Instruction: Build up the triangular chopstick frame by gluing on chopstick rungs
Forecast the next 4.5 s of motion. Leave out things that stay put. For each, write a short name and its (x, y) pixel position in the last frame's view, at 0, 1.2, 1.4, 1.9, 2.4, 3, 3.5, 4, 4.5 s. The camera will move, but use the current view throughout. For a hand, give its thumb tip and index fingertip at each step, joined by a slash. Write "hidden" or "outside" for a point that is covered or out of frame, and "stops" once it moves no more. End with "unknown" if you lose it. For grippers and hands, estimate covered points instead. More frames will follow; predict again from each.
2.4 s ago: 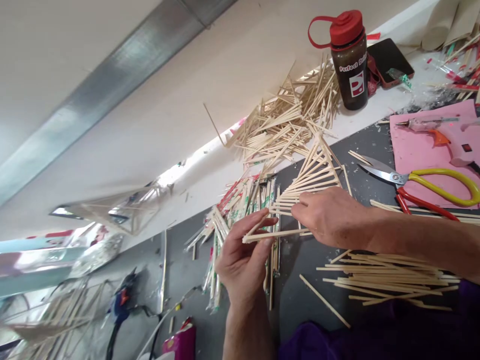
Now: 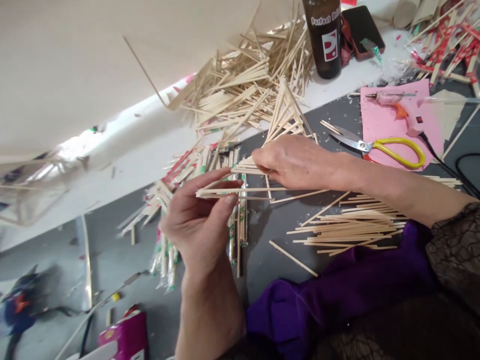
right hand: (269, 169)/(267, 175) (271, 169)/(263, 171) (270, 170)/(264, 172) (269, 171)/(263, 176) (269, 171)/(266, 176) (325, 171)/(321, 176) (330, 184)/(326, 183) (326, 181)/(326, 188) (326, 182)/(327, 189)

